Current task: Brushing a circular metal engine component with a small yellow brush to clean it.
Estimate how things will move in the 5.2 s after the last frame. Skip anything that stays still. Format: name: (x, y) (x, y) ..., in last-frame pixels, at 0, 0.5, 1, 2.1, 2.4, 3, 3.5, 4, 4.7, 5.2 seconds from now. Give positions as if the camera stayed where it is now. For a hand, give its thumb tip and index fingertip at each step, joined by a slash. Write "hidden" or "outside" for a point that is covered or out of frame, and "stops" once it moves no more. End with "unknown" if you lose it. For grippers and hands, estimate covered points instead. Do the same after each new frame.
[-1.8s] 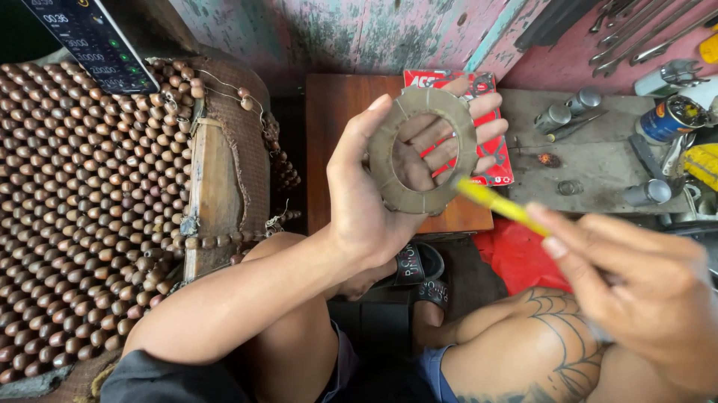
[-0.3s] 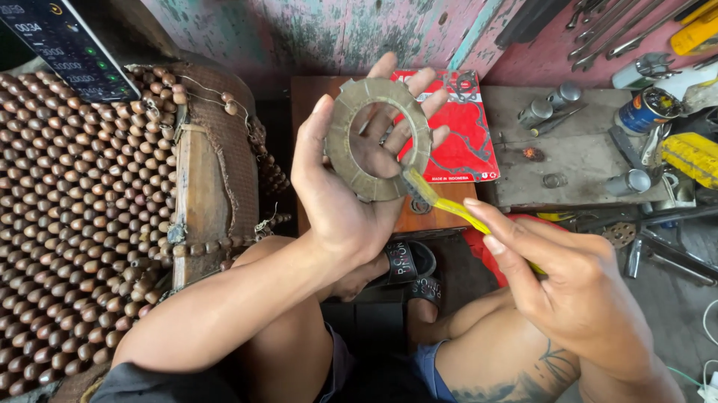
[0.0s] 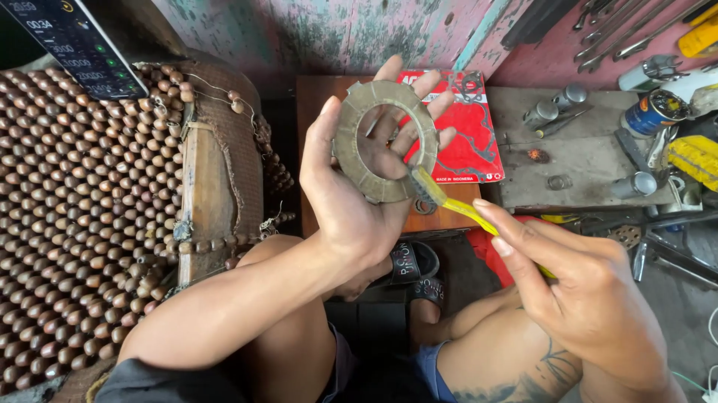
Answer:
ring-shaped metal clutch plate: (386, 141) (377, 134) (383, 140) (403, 154) (400, 147) (399, 145) (391, 147) (383, 139) (403, 139) (405, 139)
small yellow brush: (466, 210) (458, 206) (457, 207) (438, 215) (438, 216) (434, 218) (448, 209) (450, 209) (507, 191) (486, 216)
left hand: (336, 105)/(398, 60) (324, 97)/(390, 55) (335, 103)/(398, 63) (376, 112)/(422, 88) (395, 111)/(408, 75) (385, 109)/(404, 72) (353, 111)/(405, 76) (332, 103)/(399, 63) (353, 93)/(439, 61) (357, 95)/(441, 61)
right hand: (505, 242)/(481, 207) (499, 240)/(473, 198) (498, 246)/(474, 202) (478, 273)/(454, 220) (495, 285)/(457, 219) (489, 288)/(452, 222) (487, 266)/(465, 210) (489, 260)/(467, 207) (542, 222)/(531, 183) (528, 244)/(508, 210)

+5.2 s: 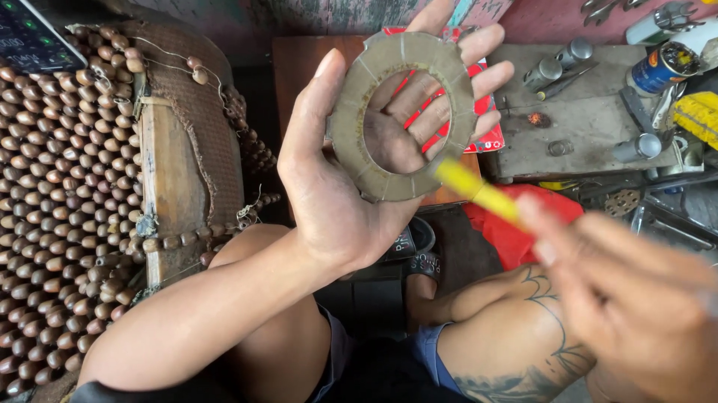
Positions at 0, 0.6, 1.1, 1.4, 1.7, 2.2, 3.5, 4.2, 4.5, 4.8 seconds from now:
ring-shaped metal clutch plate: (403, 116) (405, 121) (410, 126) (410, 127) (402, 122) (405, 125) (408, 123) (401, 124) (410, 137) (414, 149)
small yellow brush: (499, 204) (516, 184) (529, 182) (523, 185) (478, 225) (481, 219) (500, 201) (477, 224) (456, 221) (446, 225)
left hand: (335, 59)/(446, 7) (346, 61)/(455, 11) (350, 67)/(461, 20) (349, 65)/(461, 16) (341, 64)/(448, 14) (341, 64)/(452, 19) (345, 63)/(460, 17) (344, 63)/(453, 12) (360, 74)/(467, 32) (366, 80)/(468, 48)
right hand: (549, 236)/(527, 197) (563, 223)/(547, 181) (578, 224)/(564, 181) (560, 238)/(541, 198) (560, 269)/(512, 240) (554, 261)/(515, 234) (557, 242)/(535, 199) (540, 264)/(510, 233) (537, 253)/(489, 231) (519, 266)/(480, 235)

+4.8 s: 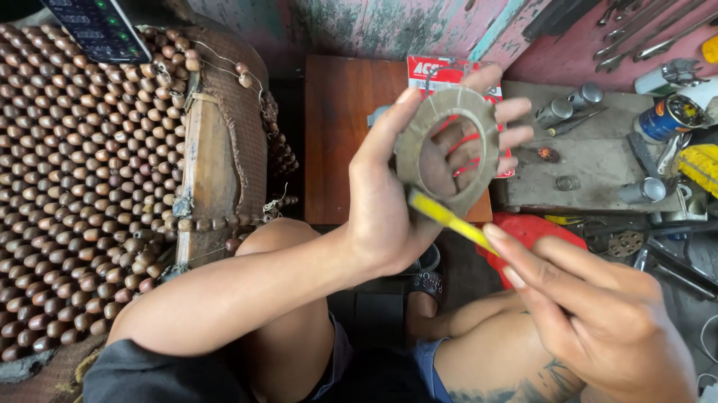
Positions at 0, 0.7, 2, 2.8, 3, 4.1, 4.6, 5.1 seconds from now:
ring-shaped metal clutch plate: (447, 154) (464, 179) (451, 159) (463, 179) (462, 167) (448, 169) (434, 151) (426, 143)
small yellow brush: (466, 228) (492, 180) (524, 161) (499, 168) (539, 171) (456, 209) (469, 221) (473, 224)
left hand: (415, 90)/(500, 74) (443, 105)/(517, 120) (425, 101)/(484, 96) (436, 97)/(521, 115) (436, 91)/(514, 98) (389, 96)/(500, 102) (379, 81)/(480, 78) (362, 76)/(469, 71)
right hand: (530, 271)/(496, 238) (532, 226)/(520, 185) (559, 211)/(548, 166) (539, 217)/(523, 174) (567, 215)/(561, 175) (507, 253)/(485, 220) (529, 264)/(496, 227) (533, 268)/(504, 226)

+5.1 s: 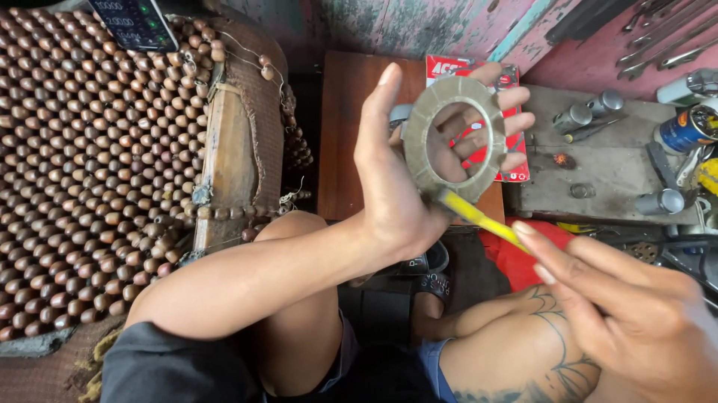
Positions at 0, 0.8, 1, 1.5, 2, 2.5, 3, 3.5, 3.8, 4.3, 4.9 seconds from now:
ring-shaped metal clutch plate: (454, 142) (454, 135) (467, 152) (484, 173) (452, 137) (481, 171) (452, 137) (427, 120) (460, 149) (465, 156) (470, 170)
small yellow brush: (495, 226) (519, 210) (476, 215) (541, 162) (488, 220) (535, 150) (517, 202) (499, 198) (469, 217) (529, 184) (533, 160)
left hand: (396, 72)/(502, 71) (408, 75)/(496, 65) (418, 82)/(524, 83) (450, 90)/(544, 113) (392, 62)/(502, 69) (448, 96)/(534, 96) (403, 65)/(494, 89) (371, 58)/(455, 49) (409, 73)/(508, 88) (424, 84)/(513, 86) (425, 105)/(507, 96)
right hand: (555, 273)/(528, 229) (564, 258)/(545, 209) (532, 256)/(507, 219) (563, 209)/(562, 166) (567, 271)/(514, 233) (566, 202)/(563, 153) (552, 252)/(539, 200) (528, 250)/(517, 196) (512, 266)/(494, 219) (564, 234)/(552, 188) (562, 214)/(553, 164)

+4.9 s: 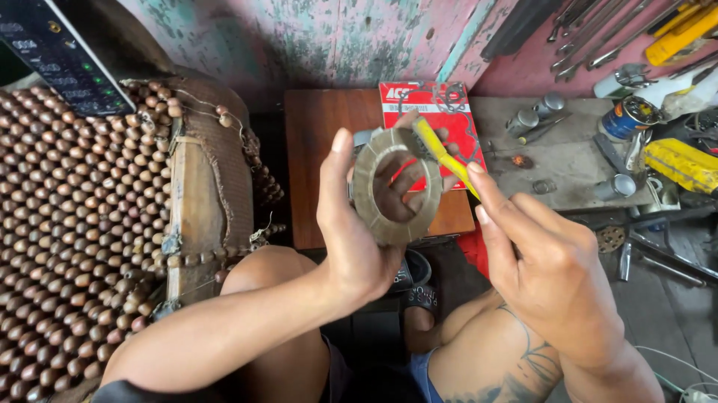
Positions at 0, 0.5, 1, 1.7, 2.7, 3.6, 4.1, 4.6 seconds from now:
ring-shaped metal clutch plate: (396, 186) (370, 160) (383, 164) (378, 163) (355, 142) (388, 167) (381, 160) (378, 162)
small yellow brush: (457, 169) (442, 195) (448, 177) (445, 177) (445, 221) (419, 216) (451, 208) (452, 213)
left hand: (345, 136)/(417, 119) (321, 109)/(391, 117) (334, 108)/(397, 111) (330, 113)/(393, 98) (294, 97)/(365, 74) (336, 116)/(416, 105) (325, 109)/(406, 96) (320, 114)/(405, 92)
right hand: (490, 213)/(473, 170) (472, 236)/(452, 194) (477, 228)/(462, 176) (471, 232)/(456, 178) (496, 259)/(472, 223) (468, 248)/(433, 212) (502, 232)/(469, 199) (505, 241)/(468, 205)

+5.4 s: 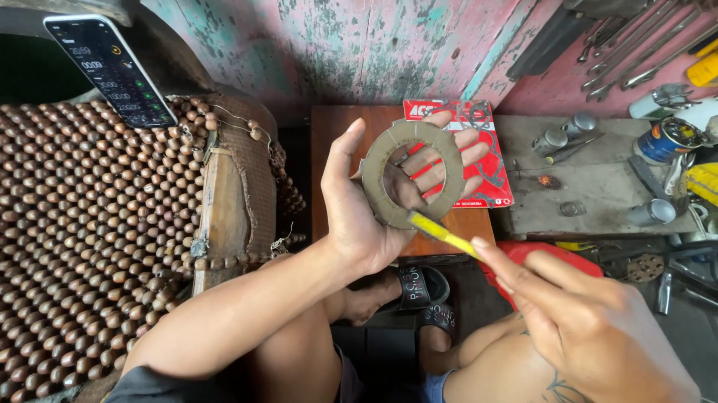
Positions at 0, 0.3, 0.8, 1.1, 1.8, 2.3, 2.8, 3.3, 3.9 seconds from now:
ring-shaped metal clutch plate: (412, 174) (412, 175) (408, 170) (406, 167) (400, 164) (397, 161) (393, 159) stops
small yellow brush: (458, 242) (462, 241) (459, 231) (456, 233) (488, 197) (479, 205) (472, 205) (460, 210) (471, 196)
left hand: (363, 122)/(450, 115) (365, 124)/(451, 119) (362, 123)/(448, 119) (361, 120)/(446, 121) (350, 119)/(429, 104) (345, 117)/(424, 99) stops
right hand: (522, 289)/(480, 245) (516, 285)/(485, 242) (511, 278)/(482, 232) (504, 280)/(476, 235) (545, 248)/(509, 203) (530, 251)/(500, 206) (520, 249)/(495, 208) (505, 253)/(480, 209) (520, 248)/(494, 198)

